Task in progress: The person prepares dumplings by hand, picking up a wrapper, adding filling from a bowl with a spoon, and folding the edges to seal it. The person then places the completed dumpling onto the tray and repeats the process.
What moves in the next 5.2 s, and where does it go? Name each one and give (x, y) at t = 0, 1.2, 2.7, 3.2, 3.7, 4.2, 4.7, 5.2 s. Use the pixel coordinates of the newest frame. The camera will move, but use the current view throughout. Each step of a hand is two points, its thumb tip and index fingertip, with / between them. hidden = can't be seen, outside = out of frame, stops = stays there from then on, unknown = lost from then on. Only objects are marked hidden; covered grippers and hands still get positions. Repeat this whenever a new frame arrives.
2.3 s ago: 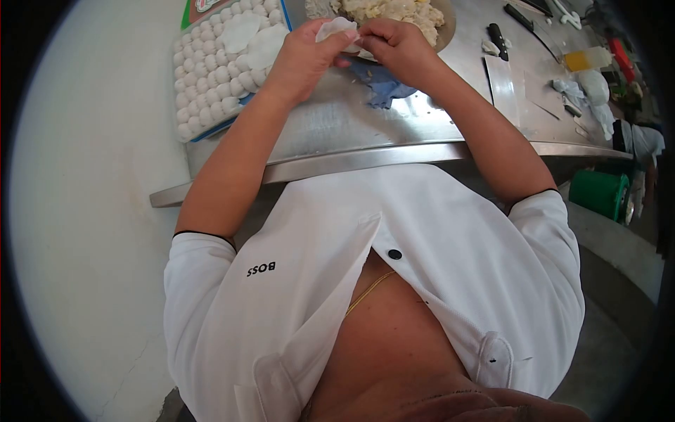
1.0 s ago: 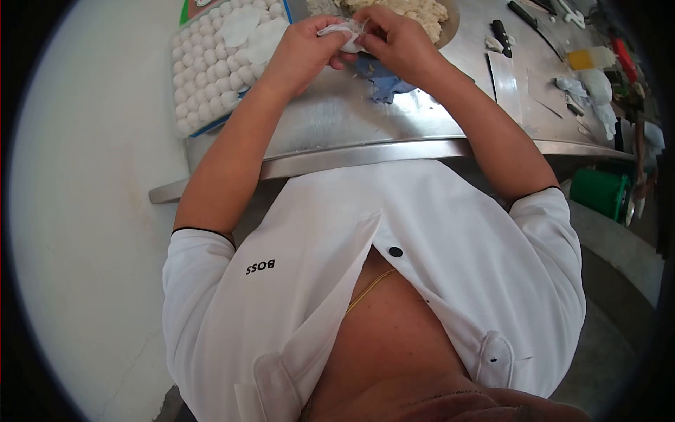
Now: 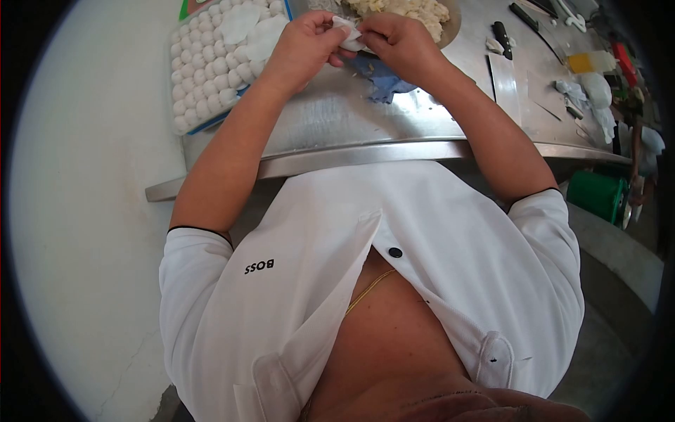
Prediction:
right hand: (364, 34)/(362, 28) (366, 33)/(365, 27) (359, 30)/(358, 35) (366, 26)/(365, 36) (360, 31)/(358, 36) (359, 31)/(356, 36) (358, 30)/(360, 35) (370, 20)/(369, 26)

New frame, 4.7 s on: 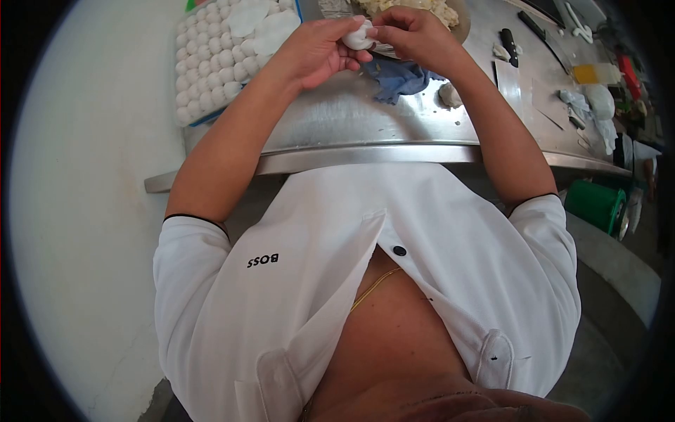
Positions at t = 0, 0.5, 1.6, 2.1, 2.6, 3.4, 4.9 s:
white dumpling: (359, 35) (361, 38) (362, 33) (360, 30) (353, 27) (324, 62) hidden
left hand: (358, 17)/(371, 29) (362, 21)/(372, 33) (355, 14)/(372, 24) (354, 14)/(366, 21) (352, 11)/(358, 18) (236, 69)/(221, 60) (234, 68)/(221, 57)
right hand: (369, 29)/(371, 34) (382, 20)/(381, 26) (374, 29)/(373, 35) (378, 23)/(374, 31) (375, 22)/(374, 28) (324, 61)/(322, 50) (237, 95)/(251, 83)

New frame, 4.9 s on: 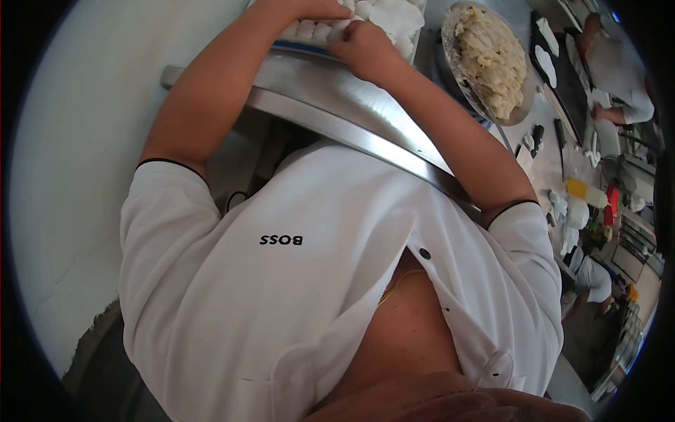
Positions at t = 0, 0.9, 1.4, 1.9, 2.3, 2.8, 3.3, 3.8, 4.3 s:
round white dumpling wrapper: (398, 18) (393, 14) (424, 24) (468, 77) (438, 72) (430, 74) (436, 79) (444, 55) (450, 53)
flat metal filling spoon: (496, 124) (496, 124) (496, 124) (473, 100) (472, 101) (469, 92) (462, 99) (462, 100) (497, 96)
left hand: (344, 18)/outside outside (437, 14)/(446, 39) (481, 87)/(472, 73) (459, 64)/(451, 65) (454, 68)/(444, 70) (459, 53)/(455, 61) (460, 29)/(465, 43) (463, 25)/(464, 37)
right hand: (333, 44)/(346, 42) (414, 4)/(415, 4) (425, 59)/(428, 49) (503, 143)/(499, 123) (498, 125)/(492, 111) (495, 115)/(488, 101) (500, 143)/(489, 130) (503, 158)/(500, 138) (514, 151)/(513, 134)

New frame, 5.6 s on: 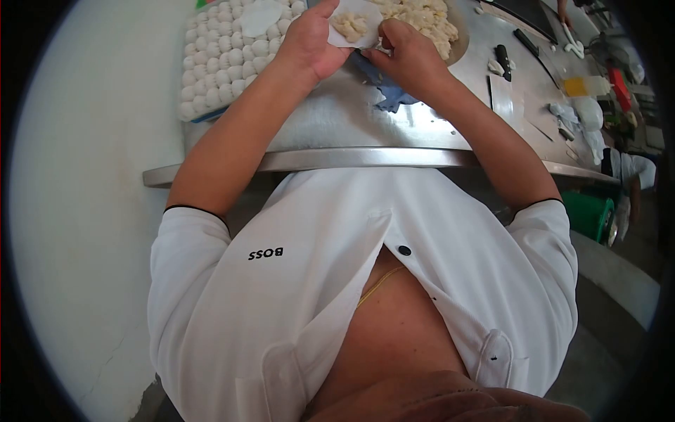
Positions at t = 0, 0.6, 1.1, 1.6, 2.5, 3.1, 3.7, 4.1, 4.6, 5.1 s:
round white dumpling wrapper: (353, 24) (355, 19) (362, 22) (360, 27) (365, 33) (367, 33) (371, 35) (369, 36) (371, 39) (375, 41)
left hand: outside (344, 4)/(369, 9) (381, 27)/(378, 18) (374, 25)/(373, 22) (375, 27)/(371, 25) (374, 25)/(375, 27) (375, 25)/(373, 25) (373, 27)/(374, 30) stops
right hand: (373, 49)/(381, 35) (378, 30)/(381, 25) (382, 29)/(382, 27) (379, 35)/(378, 28) stops

